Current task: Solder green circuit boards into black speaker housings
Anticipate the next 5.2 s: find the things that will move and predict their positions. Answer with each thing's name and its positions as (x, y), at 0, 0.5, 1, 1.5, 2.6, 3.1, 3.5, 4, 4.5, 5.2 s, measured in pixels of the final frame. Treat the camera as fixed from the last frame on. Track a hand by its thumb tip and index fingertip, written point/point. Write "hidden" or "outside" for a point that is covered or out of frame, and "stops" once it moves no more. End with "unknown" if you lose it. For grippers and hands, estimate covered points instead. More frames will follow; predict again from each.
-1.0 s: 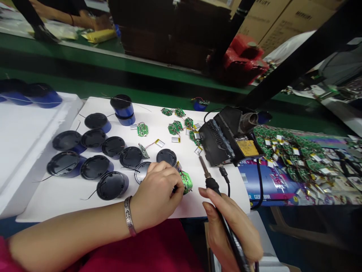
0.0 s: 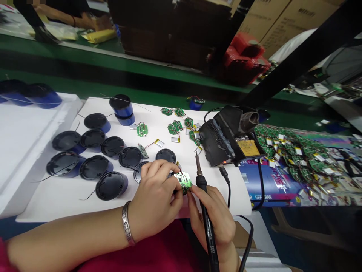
black soldering iron: (206, 213) (206, 211) (252, 207) (243, 208) (236, 216) (241, 202) (210, 206) (209, 207) (214, 207) hidden
green circuit board with battery: (184, 181) (183, 181) (183, 182) (183, 181) (184, 181) (184, 183) (183, 182) (183, 182) (186, 184) (164, 84)
black and blue speaker housing: (178, 187) (177, 186) hidden hidden hidden hidden hidden hidden hidden (159, 82)
left hand: (178, 187)/(179, 194) (177, 188)/(178, 195) (175, 189)/(177, 196) (174, 190)/(177, 196) (175, 189)/(177, 195) (174, 190)/(176, 195) (176, 188)/(178, 195) (179, 187)/(178, 192) (185, 192)/(183, 177) (162, 93)/(164, 77)
right hand: (193, 196)/(190, 188) (194, 195)/(191, 186) (232, 195)/(240, 191) (228, 198)/(233, 200) (219, 208)/(226, 209) (224, 198)/(232, 187) (195, 195)/(192, 188) (192, 194)/(193, 187) (195, 194)/(198, 188) unknown

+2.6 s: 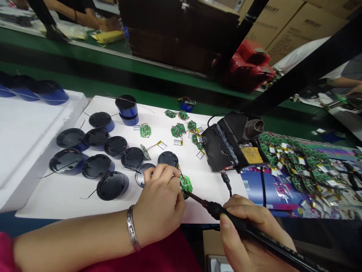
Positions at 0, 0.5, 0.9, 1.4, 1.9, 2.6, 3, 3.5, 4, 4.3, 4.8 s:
black soldering iron: (239, 225) (245, 210) (212, 213) (210, 214) (216, 214) hidden hidden hidden hidden (206, 186) (223, 190)
green circuit board with battery: (186, 185) (186, 186) (185, 186) (185, 185) (188, 188) (170, 86) hidden hidden hidden hidden hidden
black and blue speaker housing: hidden hidden hidden hidden hidden (167, 85) (148, 88) (141, 73) stops
green circuit board with battery: (145, 152) (145, 152) (145, 152) (145, 152) (145, 152) (145, 152) (145, 152) (148, 154) (160, 147) (174, 161) (194, 159)
left hand: (177, 192)/(178, 199) (175, 193)/(177, 199) (178, 191)/(179, 199) (181, 191)/(179, 196) (186, 197)/(185, 181) (168, 95)/(171, 80) (163, 85)/(161, 76) (156, 143)/(160, 139) (163, 137)/(169, 133) (182, 143)/(185, 135) (184, 145)/(187, 133)
right hand: (222, 215)/(229, 217) (227, 205)/(236, 195) (196, 200)/(194, 193) (193, 199)/(195, 192) (196, 199)/(200, 193) unknown

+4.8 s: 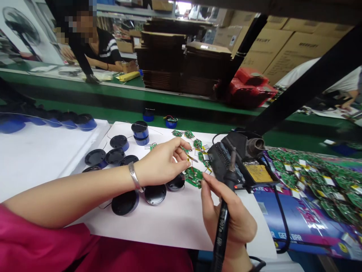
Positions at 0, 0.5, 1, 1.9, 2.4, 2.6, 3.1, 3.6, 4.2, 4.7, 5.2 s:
black soldering iron: (225, 208) (235, 212) (228, 212) (199, 218) (211, 216) (215, 214) (216, 212) stops
green circuit board with battery: (195, 177) (208, 176) (205, 176) (183, 193) stops
black and blue speaker housing: (176, 181) (177, 183) (182, 189) stops
left hand: (188, 164)/(190, 153) (185, 196)/(178, 172) (189, 202)/(180, 171) (183, 186)/(185, 189) (185, 188)/(188, 192) (186, 191)/(188, 196) (186, 190)/(188, 192) (184, 188)/(186, 191) stops
right hand: (204, 183)/(210, 176) (214, 183)/(224, 177) (211, 183)/(221, 181) (189, 200)/(191, 194) (194, 195)/(198, 190) (195, 195)/(199, 189) (195, 193)/(199, 187) (192, 193)/(199, 185) (191, 194)/(198, 185) (191, 192)/(199, 184) (192, 191)/(201, 185)

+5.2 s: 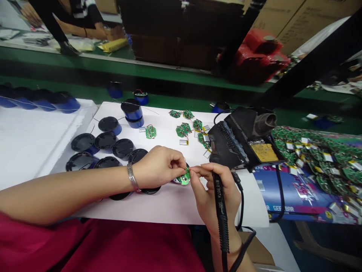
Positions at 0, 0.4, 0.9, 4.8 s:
left hand: (183, 171)/(184, 172) (184, 173)/(188, 172) (184, 169)/(186, 174) (180, 177)/(180, 185)

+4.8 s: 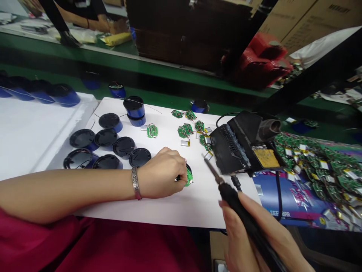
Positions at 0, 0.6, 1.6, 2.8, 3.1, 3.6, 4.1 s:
black soldering iron: hidden (209, 200) (201, 204) (202, 206) (246, 201) (243, 203) (238, 200)

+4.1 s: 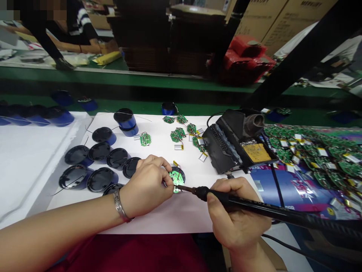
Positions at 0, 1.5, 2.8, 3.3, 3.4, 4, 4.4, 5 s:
black soldering iron: (227, 199) (234, 211) (227, 209) (207, 204) (202, 207) (200, 211) (230, 203) (233, 207)
right hand: (209, 192)/(218, 196) (218, 200)/(226, 207) (209, 202)/(217, 206) (195, 195)/(188, 185) (192, 198)/(185, 187) (191, 199)/(187, 190) (212, 197)/(227, 175) (220, 196)/(224, 200)

